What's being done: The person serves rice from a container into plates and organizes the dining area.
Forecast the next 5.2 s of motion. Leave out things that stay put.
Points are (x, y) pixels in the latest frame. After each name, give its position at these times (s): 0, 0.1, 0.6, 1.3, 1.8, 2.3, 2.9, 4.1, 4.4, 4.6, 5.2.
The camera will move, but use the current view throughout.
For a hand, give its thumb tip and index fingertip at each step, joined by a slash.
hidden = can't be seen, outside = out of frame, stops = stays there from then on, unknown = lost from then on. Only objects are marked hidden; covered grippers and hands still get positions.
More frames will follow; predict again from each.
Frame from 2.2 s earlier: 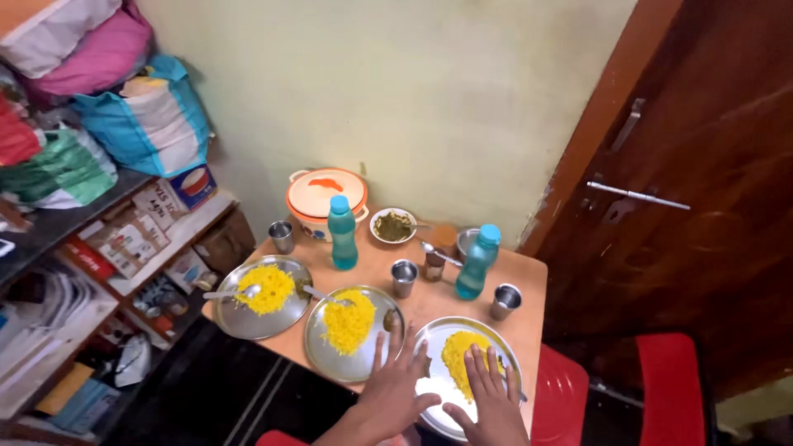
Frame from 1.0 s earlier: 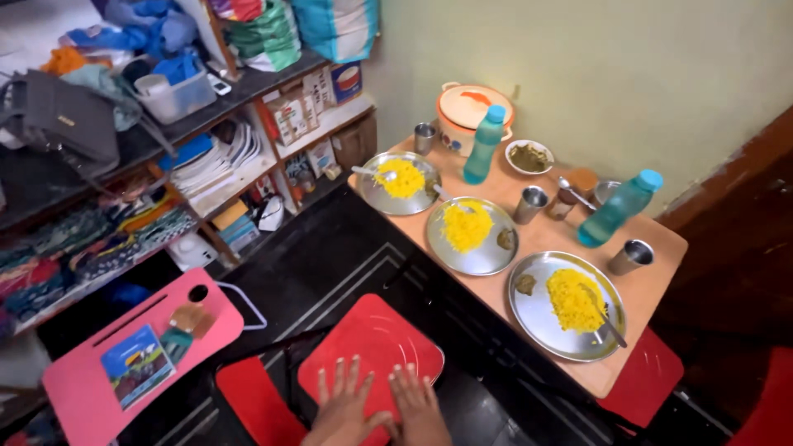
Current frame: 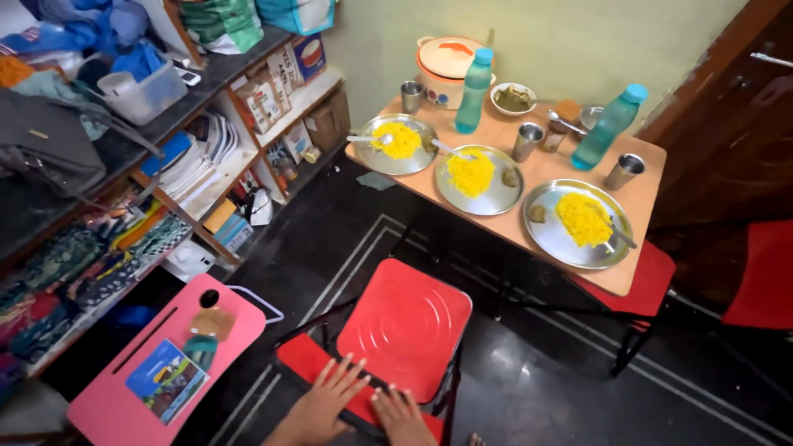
left hand: (352, 434)/(367, 377) (342, 414)/(366, 373) (363, 347)/(386, 323) (377, 368)/(384, 303) outside/(546, 396) outside outside unknown
right hand: (382, 436)/(378, 397) (386, 430)/(380, 389) (400, 387)/(414, 340) (413, 383)/(438, 342) outside/(589, 442) outside outside outside unknown

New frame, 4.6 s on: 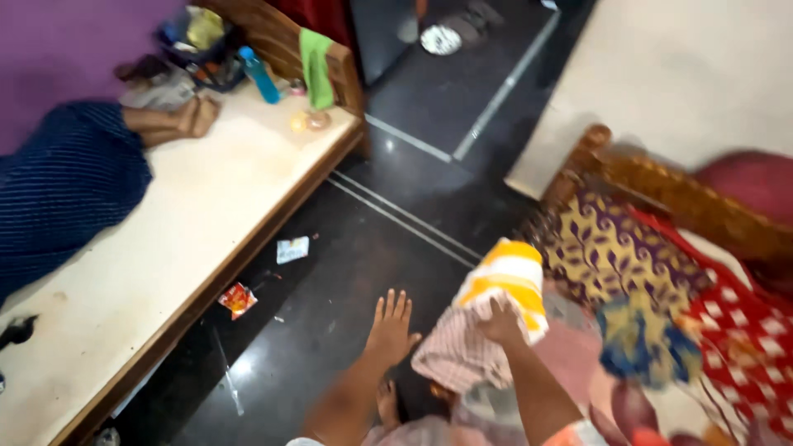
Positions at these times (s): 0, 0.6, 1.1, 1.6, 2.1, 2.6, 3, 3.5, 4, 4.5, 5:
pink checkered towel: (461, 347) (481, 323) (547, 206) (507, 243) (450, 200) (371, 187) (370, 219) (442, 252) (444, 282) (426, 293) (448, 219)
left hand: (420, 335)/(407, 298) (442, 265)/(440, 229) (563, 105)/(567, 105) (503, 198)/(486, 193) (343, 154)/(345, 156) (130, 93)/(132, 84) (12, 188)/(7, 174) (368, 283)/(367, 279) (438, 230)/(445, 227) (432, 247)/(434, 225) (424, 242)/(411, 242)
right hand: (478, 322)/(494, 295) (483, 255)/(485, 248) (598, 112)/(600, 108) (548, 98)/(558, 99) (525, 122)/(517, 115) (644, 160)/(665, 162) (727, 159)/(740, 160) (519, 220)/(529, 229) (449, 209)/(449, 187) (449, 234)/(437, 227) (451, 117)/(444, 111)

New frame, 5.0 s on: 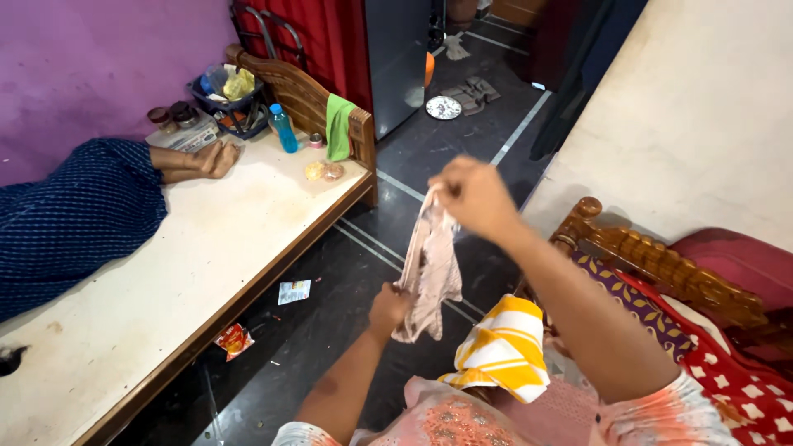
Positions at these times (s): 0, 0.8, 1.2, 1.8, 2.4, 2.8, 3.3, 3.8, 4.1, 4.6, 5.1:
pink checkered towel: (430, 266) (455, 236) (443, 236) (414, 223) (418, 294) (412, 253) (399, 267) (389, 302) (370, 323) (337, 305) (291, 368)
left hand: (408, 291)/(394, 290) (352, 257)/(346, 242) (297, 223)/(295, 203) (221, 210)/(217, 202) (415, 193)/(418, 182) (424, 215)/(412, 187) (333, 245)/(323, 227) (327, 271)/(325, 265) (318, 278)/(313, 260) (273, 307)/(279, 297) (226, 413)/(207, 400)
right hand: (440, 194)/(432, 187) (601, 81)/(593, 75) (601, 138)/(596, 133) (631, 174)/(615, 171) (424, 201)/(418, 200) (425, 210)/(422, 195) (447, 189)/(448, 178) (454, 248)/(450, 234) (434, 246)/(427, 236) (387, 258)/(383, 256) (307, 290)/(312, 292)

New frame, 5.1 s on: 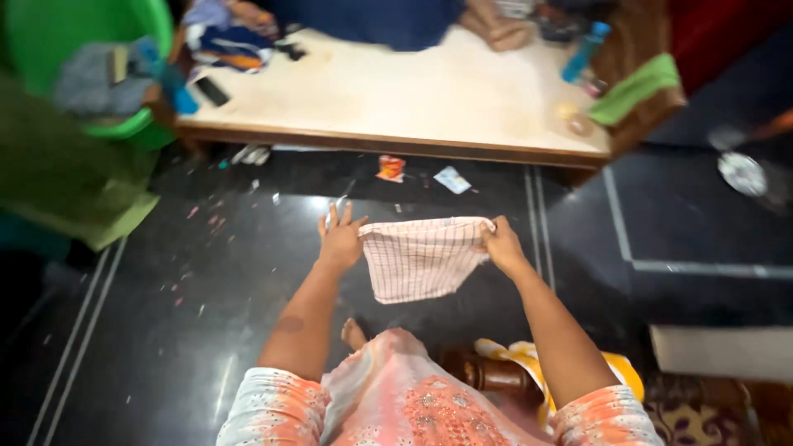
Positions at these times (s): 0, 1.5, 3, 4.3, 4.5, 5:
pink checkered towel: (421, 256) outside outside outside outside outside
left hand: (366, 237)/(366, 218) outside outside outside outside outside
right hand: (485, 222)/(486, 227) outside outside outside outside outside

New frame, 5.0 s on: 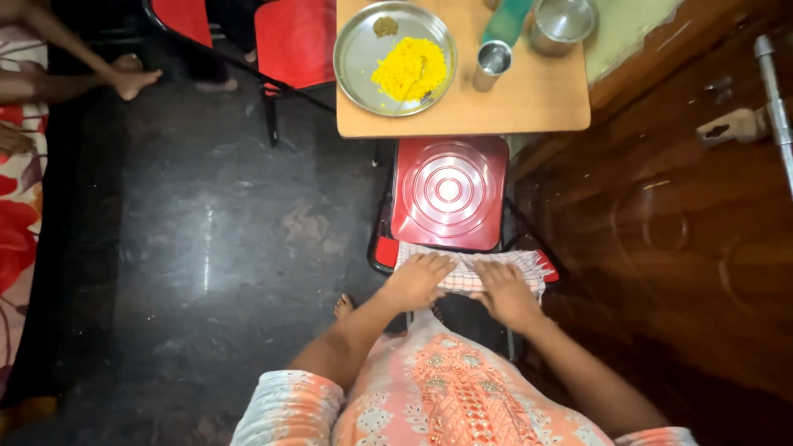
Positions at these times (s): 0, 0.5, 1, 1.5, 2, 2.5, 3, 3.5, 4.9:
pink checkered towel: (468, 271) (458, 272) (454, 269) (447, 269) (447, 261) (450, 285) (453, 286) (459, 290) hidden
left hand: (445, 298)/(455, 264) (419, 277)/(436, 263) (414, 270)/(431, 250) (394, 262)/(404, 240) (393, 253)/(404, 243) (396, 273)/(409, 264) (402, 278)/(412, 271) (404, 305)/(421, 266) outside
right hand: (471, 295)/(476, 263) (493, 287)/(471, 266) (487, 275)/(476, 260) (500, 281)/(505, 257) (508, 270)/(506, 255) (511, 282)/(508, 267) (512, 288)/(509, 275) (502, 308)/(520, 272) outside/(199, 429)

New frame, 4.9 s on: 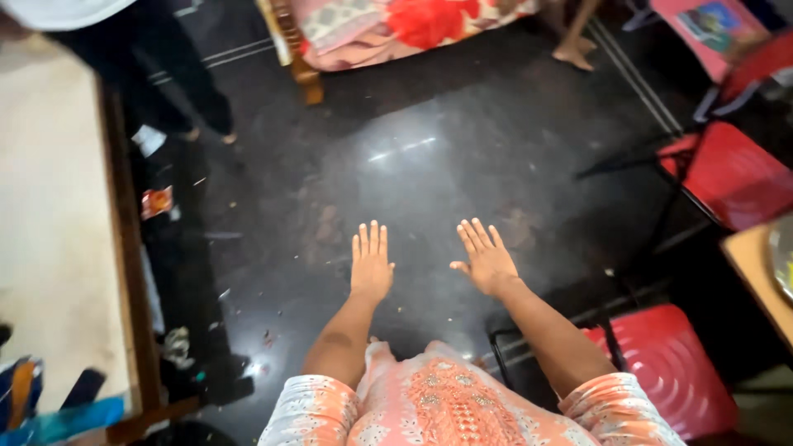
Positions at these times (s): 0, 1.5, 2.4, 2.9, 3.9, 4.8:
left hand: (391, 264)/(381, 226) (248, 112)/(235, 90) (253, 1)/outside outside outside outside
right hand: (451, 264)/(460, 225) (273, 97)/(280, 65) outside outside outside outside

